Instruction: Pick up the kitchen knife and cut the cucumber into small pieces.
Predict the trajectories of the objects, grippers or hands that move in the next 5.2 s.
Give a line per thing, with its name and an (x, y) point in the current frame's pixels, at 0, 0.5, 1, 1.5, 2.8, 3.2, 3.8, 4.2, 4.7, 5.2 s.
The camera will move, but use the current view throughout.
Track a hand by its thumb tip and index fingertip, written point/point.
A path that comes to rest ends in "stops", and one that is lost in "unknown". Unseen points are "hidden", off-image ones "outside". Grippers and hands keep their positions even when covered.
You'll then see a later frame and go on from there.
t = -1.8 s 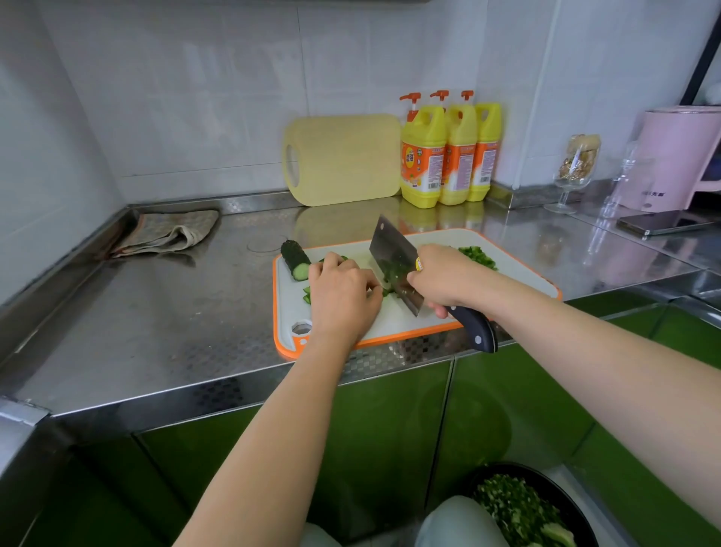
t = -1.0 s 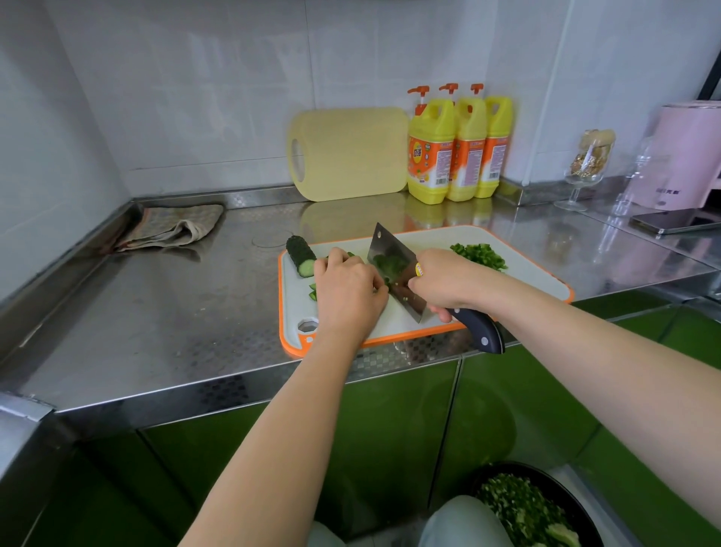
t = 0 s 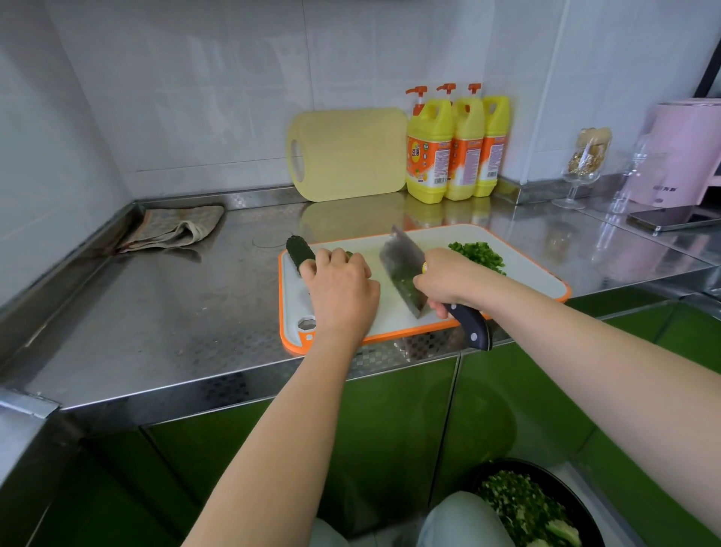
cleaver with black handle: (412, 276) (450, 268) (436, 274) (429, 273) (509, 250) (502, 250) (493, 242) (502, 243) (510, 239) (462, 270)
left hand: (360, 280)/(359, 278) (363, 284)/(358, 280) (361, 284)/(359, 284) (361, 283)/(359, 285) (468, 239)/(462, 224) (476, 245)/(456, 231) (500, 254)/(460, 228) (446, 253)/(429, 239) (448, 249)/(444, 254) (383, 258)/(384, 260)
right hand: (432, 297)/(430, 309) (464, 278)/(463, 290) (445, 279)/(453, 288) (439, 275)/(444, 284) (519, 252)/(516, 255) (520, 239)/(511, 256) (512, 230)/(497, 252) (518, 242)/(508, 252) (526, 239)/(517, 248) (474, 272)/(476, 276)

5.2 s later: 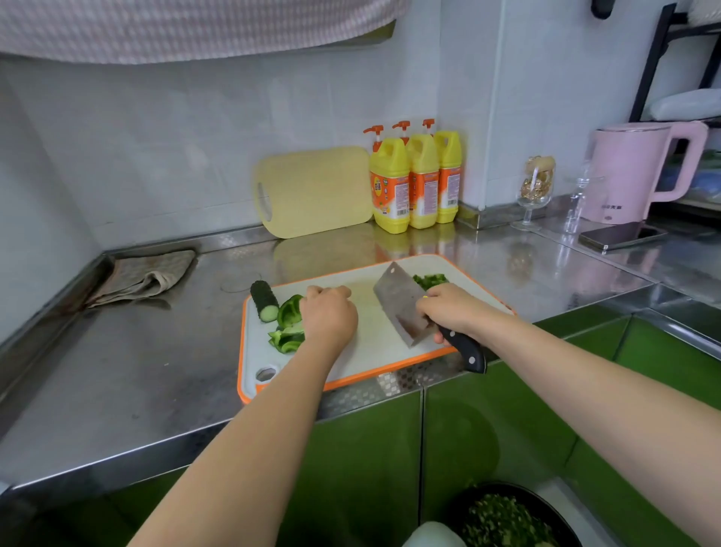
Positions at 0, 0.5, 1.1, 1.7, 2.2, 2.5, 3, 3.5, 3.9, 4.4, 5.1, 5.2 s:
cleaver with black handle: (412, 309) (402, 309) (381, 290) (378, 302) (366, 304) (355, 302) (347, 304) (329, 304) (352, 291) (411, 304) (431, 298) (407, 295)
left hand: (341, 299)/(344, 300) (338, 311)/(337, 311) (377, 270)/(386, 289) (360, 288)/(374, 282) (353, 282)/(369, 282) (337, 282)/(354, 282) (327, 278)/(344, 284) (298, 278)/(317, 287) (326, 274)/(340, 288) (314, 307)/(323, 312) (295, 324)/(302, 327) (298, 327)/(302, 319)
right hand: (424, 310)/(425, 314) (415, 309)/(415, 314) (382, 300)/(388, 292) (388, 291)/(369, 278) (374, 281)/(352, 270) (386, 278)/(382, 265) (374, 276)/(365, 266) (362, 287)/(351, 284) (365, 309)/(361, 309) (423, 308)/(427, 314) (438, 299)/(436, 307) (420, 299)/(418, 308)

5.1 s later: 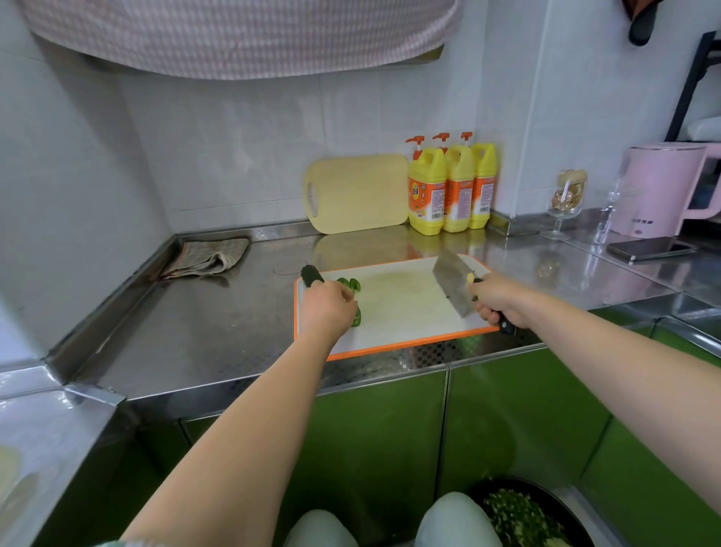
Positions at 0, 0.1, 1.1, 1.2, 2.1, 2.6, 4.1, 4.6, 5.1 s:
cleaver with black handle: (462, 286) (441, 282) (438, 282) (436, 291) (425, 285) (423, 286) (419, 282) (410, 280) (419, 279)
green pepper piece: (356, 316) (356, 316) (375, 303) (384, 302) (389, 290) (395, 291) stops
left hand: (344, 299)/(348, 303) (346, 302)/(348, 297) (381, 313)/(361, 300) (390, 311)/(370, 298) (394, 306)/(391, 290) (394, 313)/(397, 289) (407, 310)/(404, 297) stops
right hand: (468, 288)/(466, 295) (453, 286)/(450, 293) (452, 287)/(448, 294) (450, 291)/(447, 300) (450, 305)/(450, 316) (443, 306)/(441, 310) (430, 288)/(435, 293) (429, 295)/(428, 302) (431, 282)/(435, 290)

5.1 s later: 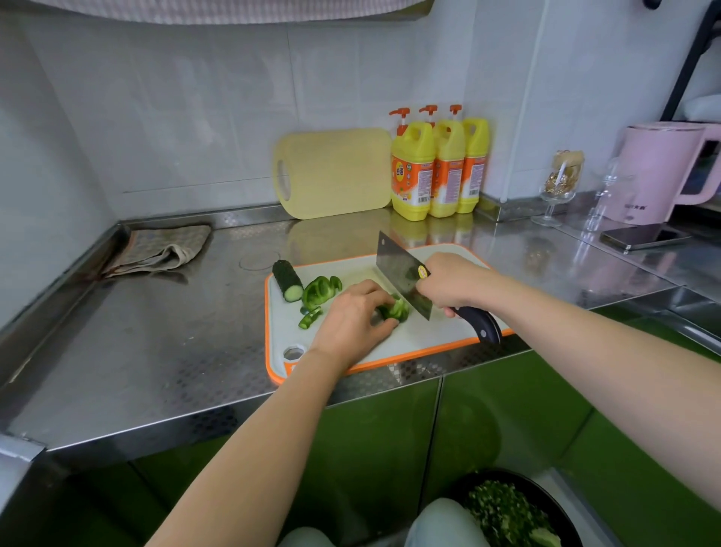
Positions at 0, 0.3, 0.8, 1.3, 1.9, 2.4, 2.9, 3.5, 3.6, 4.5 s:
right hand: (427, 284)/(432, 295) (427, 287)/(433, 297) (433, 293)/(438, 308) (421, 291)/(424, 302) (435, 298)/(436, 310) (440, 306)/(439, 319) (444, 303)/(443, 317) (446, 305)/(446, 319) (446, 304)/(445, 318) (433, 316)/(432, 325)

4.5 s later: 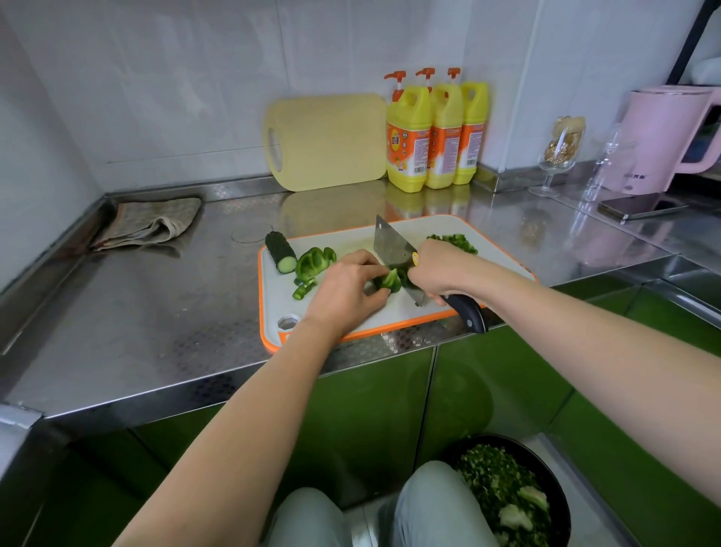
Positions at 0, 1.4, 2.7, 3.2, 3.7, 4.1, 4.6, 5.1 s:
cleaver with black handle: (403, 258) (403, 258) (401, 256) (395, 254) (394, 248) (394, 249) (389, 258) (384, 251)
left hand: (386, 288)/(387, 274) (388, 288)/(388, 275) (385, 289)/(387, 276) (383, 290)/(385, 278) (380, 293)/(372, 284) (379, 296)/(374, 287) (380, 296)/(374, 286) (379, 296)/(365, 282)
right hand: (427, 285)/(426, 293) (429, 276)/(430, 294) (425, 272)/(426, 290) (421, 272)/(417, 289) (415, 273)/(414, 279) (412, 269)/(414, 285) (416, 290)/(413, 296) (410, 280)/(408, 287)

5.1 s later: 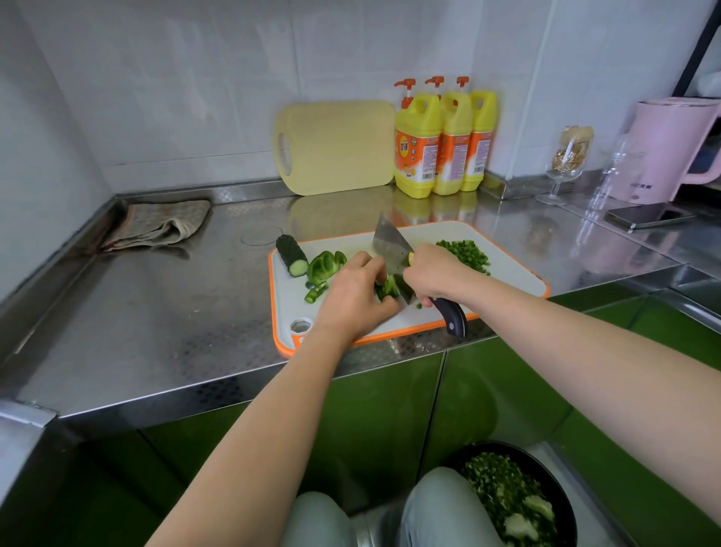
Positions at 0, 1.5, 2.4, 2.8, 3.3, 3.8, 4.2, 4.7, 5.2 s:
cleaver with black handle: (398, 256) (460, 239) (445, 261) (455, 261) (447, 268) (453, 276) (453, 267) (439, 255) (442, 256)
green pepper piece: (389, 286) (407, 283) (394, 271) (402, 271) (396, 282) (400, 274) (392, 272) stops
left hand: (391, 300)/(378, 286) (399, 282)/(419, 273) (401, 271)/(397, 254) (402, 268)/(406, 261) (408, 287)/(415, 275) (397, 282)/(400, 283) (381, 280)/(391, 260) (375, 263)/(386, 258) (376, 266)/(382, 260)
right hand: (422, 285)/(421, 292) (467, 253)/(466, 259) (454, 272)/(455, 283) (462, 271)/(463, 286) (452, 280)/(448, 284) (457, 295)/(449, 302) (463, 281)/(461, 288) (451, 268)/(451, 275) (464, 271)/(463, 288)

